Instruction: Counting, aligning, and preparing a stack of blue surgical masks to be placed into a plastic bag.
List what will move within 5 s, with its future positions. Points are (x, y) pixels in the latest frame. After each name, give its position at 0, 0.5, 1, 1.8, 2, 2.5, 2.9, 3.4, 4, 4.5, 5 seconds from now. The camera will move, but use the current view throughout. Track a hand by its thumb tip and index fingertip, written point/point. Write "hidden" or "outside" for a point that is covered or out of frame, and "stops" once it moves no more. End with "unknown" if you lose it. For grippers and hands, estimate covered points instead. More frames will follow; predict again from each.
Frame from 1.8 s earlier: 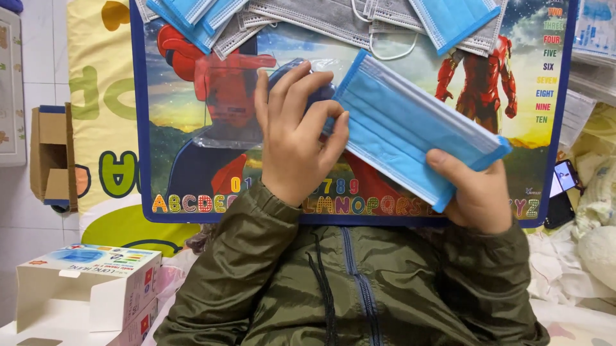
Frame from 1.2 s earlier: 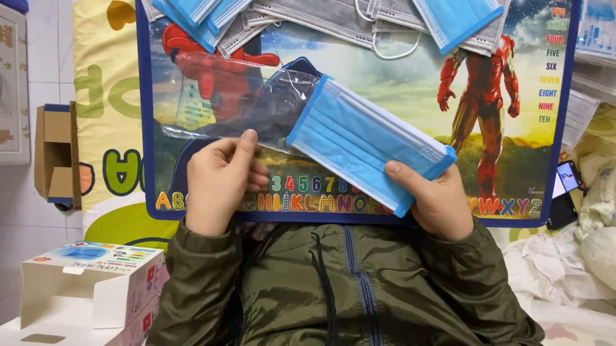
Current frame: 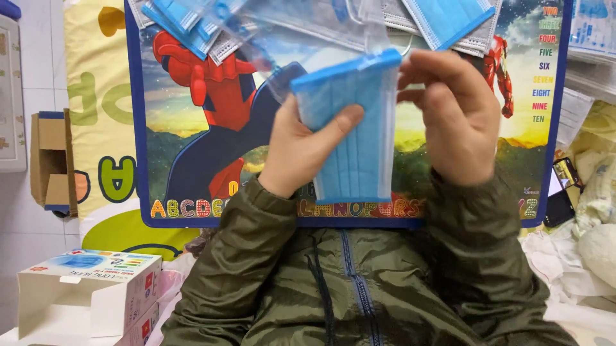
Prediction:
stack of blue surgical masks: (350, 127) (348, 155) (348, 139) (331, 86) (324, 89) (297, 72) (333, 49) (326, 43) (336, 34) (331, 40) (283, 71)
clear plastic bag: (313, 34) (322, 39) (335, 35) (329, 39) (317, 40) (292, 52) (332, 44) (326, 43) (336, 39) (332, 47) (286, 71)
left hand: (351, 117)/(337, 94) (355, 137)/(349, 106) (350, 119)/(335, 103) (335, 120)/(324, 97) (328, 113)/(305, 65) (308, 99)/(286, 71) (335, 121)/(324, 85) (329, 118)/(323, 103) (334, 115)/(322, 82) (338, 130)/(325, 86) (306, 113)/(303, 87)
right hand: (431, 94)/(423, 52) (404, 95)/(392, 80) (393, 81)/(396, 79) (357, 123)/(345, 97) (355, 124)/(343, 100) (346, 144)/(332, 125) (360, 120)/(346, 93) (352, 123)/(379, 71) (360, 105)/(383, 79) (371, 107)/(375, 71) (437, 60)/(428, 45)

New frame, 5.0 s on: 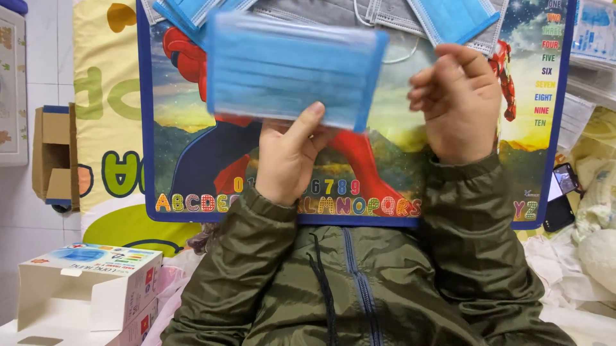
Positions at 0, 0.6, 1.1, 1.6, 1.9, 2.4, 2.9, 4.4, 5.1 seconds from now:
stack of blue surgical masks: (294, 73) (368, 72) (374, 162) (369, 163) (369, 162) (368, 163) stops
clear plastic bag: (296, 73) (375, 70) (374, 155) (369, 156) (370, 155) (368, 156) stops
left hand: (315, 115)/(312, 89) (404, 189)/(414, 162) (357, 103)/(357, 78) (321, 81)/(323, 63) (324, 87)/(330, 68) (326, 87)/(335, 71) (333, 86)/(335, 70) (318, 70)/(324, 78) (329, 79)/(326, 76)
right hand: (444, 66)/(436, 51) (453, 72)/(441, 61) (399, 91)/(396, 74) (393, 93)/(392, 73) (394, 92)/(392, 73) (392, 94)/(390, 75) (390, 94)/(387, 77) stops

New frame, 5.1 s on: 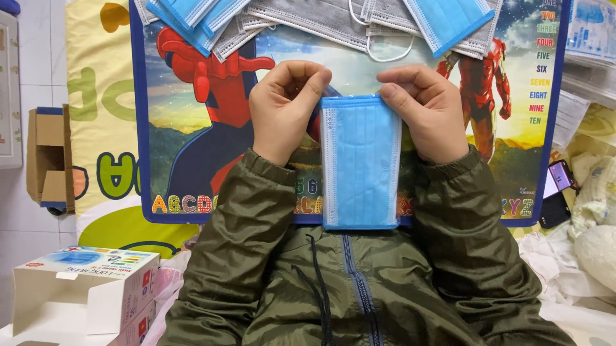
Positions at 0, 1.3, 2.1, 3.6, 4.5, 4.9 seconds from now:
left hand: (324, 77)/(321, 74) (323, 85)/(315, 52) (303, 60)/(315, 36) (338, 83)/(346, 84) (340, 81)/(341, 84) (344, 90)/(342, 82)
right hand: (385, 92)/(382, 77) (380, 96)/(377, 86) (381, 96)/(378, 87) (361, 74)/(363, 48) (359, 81)/(358, 78) (357, 81)/(357, 79)

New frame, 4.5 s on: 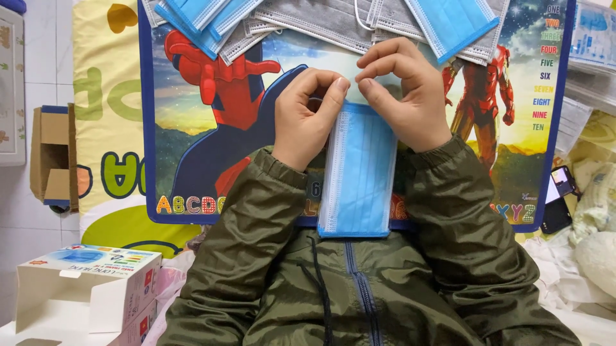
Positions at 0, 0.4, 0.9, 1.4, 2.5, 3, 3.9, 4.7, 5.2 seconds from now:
stack of blue surgical masks: (358, 169) (358, 169) (357, 169) (357, 169) (357, 167) (357, 170) (356, 153) (366, 156) (364, 156)
clear plastic bag: (358, 162) (358, 162) (356, 163) (357, 162) (357, 161) (357, 163) (356, 148) (366, 154) (364, 154)
left hand: (344, 86)/(345, 88) (349, 95)/(347, 87) (348, 93)/(347, 85) (341, 91)/(339, 88) (345, 94)/(342, 77) (339, 85)/(336, 82) (312, 82)/(324, 53) (333, 101)/(345, 88) (328, 103)/(340, 95)
right hand: (363, 86)/(362, 83) (361, 86)/(361, 84) (358, 90)/(357, 88) (355, 96)/(356, 95) (357, 85)/(356, 79) (353, 87)/(354, 82) (382, 81)/(379, 72) (383, 93)/(377, 81) (391, 99)/(389, 94)

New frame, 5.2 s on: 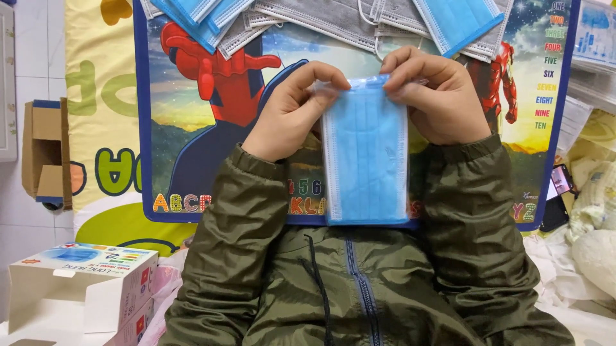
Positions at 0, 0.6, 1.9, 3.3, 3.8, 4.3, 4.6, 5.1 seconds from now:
stack of blue surgical masks: (366, 152) (359, 152) (601, 50) (596, 100) stops
clear plastic bag: (366, 150) (359, 150) (601, 50) (596, 100) stops
loose bunch of blue surgical masks: (201, 16) (201, 16) (201, 16) hidden outside (333, 62) (343, 69) (331, 60)
blue surgical mask with white back: hidden hidden hidden hidden hidden (354, 42) (358, 31) (457, 28)
left hand: (330, 98)/(342, 90) (350, 100)/(325, 107) (322, 81)/(340, 73) unknown
right hand: (394, 94)/(392, 89) (440, 55)/(418, 76) outside (417, 40)/outside (422, 37)/(442, 10) (440, 30)/(439, 7) (347, 89)/(374, 29) (463, 35)/(465, 20)

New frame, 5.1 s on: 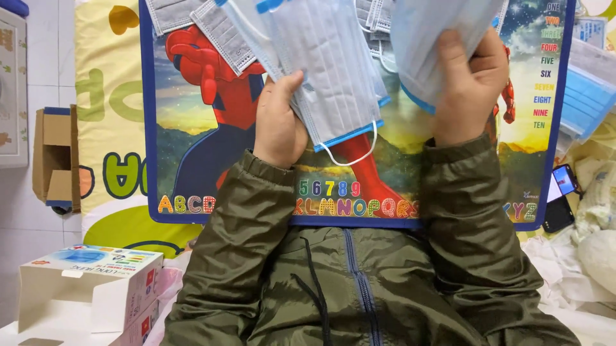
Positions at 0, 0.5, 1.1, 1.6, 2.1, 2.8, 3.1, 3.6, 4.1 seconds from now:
loose bunch of blue surgical masks: (322, 67) (281, 59) (285, 47) (302, 61) (303, 70) (314, 71) (304, 65) (278, 60) (284, 63)
blue surgical mask with white back: (443, 34) (445, 41) (338, 52) (455, 43) (464, 30) (400, 65) (346, 76) (327, 66) (343, 59)
left hand: (293, 78)/(302, 59) (247, 68)/(273, 46) (302, 92)/(325, 66) (302, 91)/(315, 71) (300, 93)/(304, 72) (329, 106)/(322, 78) (343, 109)/(321, 74) (331, 106)/(303, 69) (330, 100)/(321, 74)
right hand: (448, 41)/(451, 26) (461, 38)/outside (320, 124)/(348, 59) (479, 49)/(530, 0) (478, 45)/(502, 21) (428, 60)/(436, 34) (365, 78)/(386, 41) (354, 126)/(350, 66) (352, 109)/(375, 53)

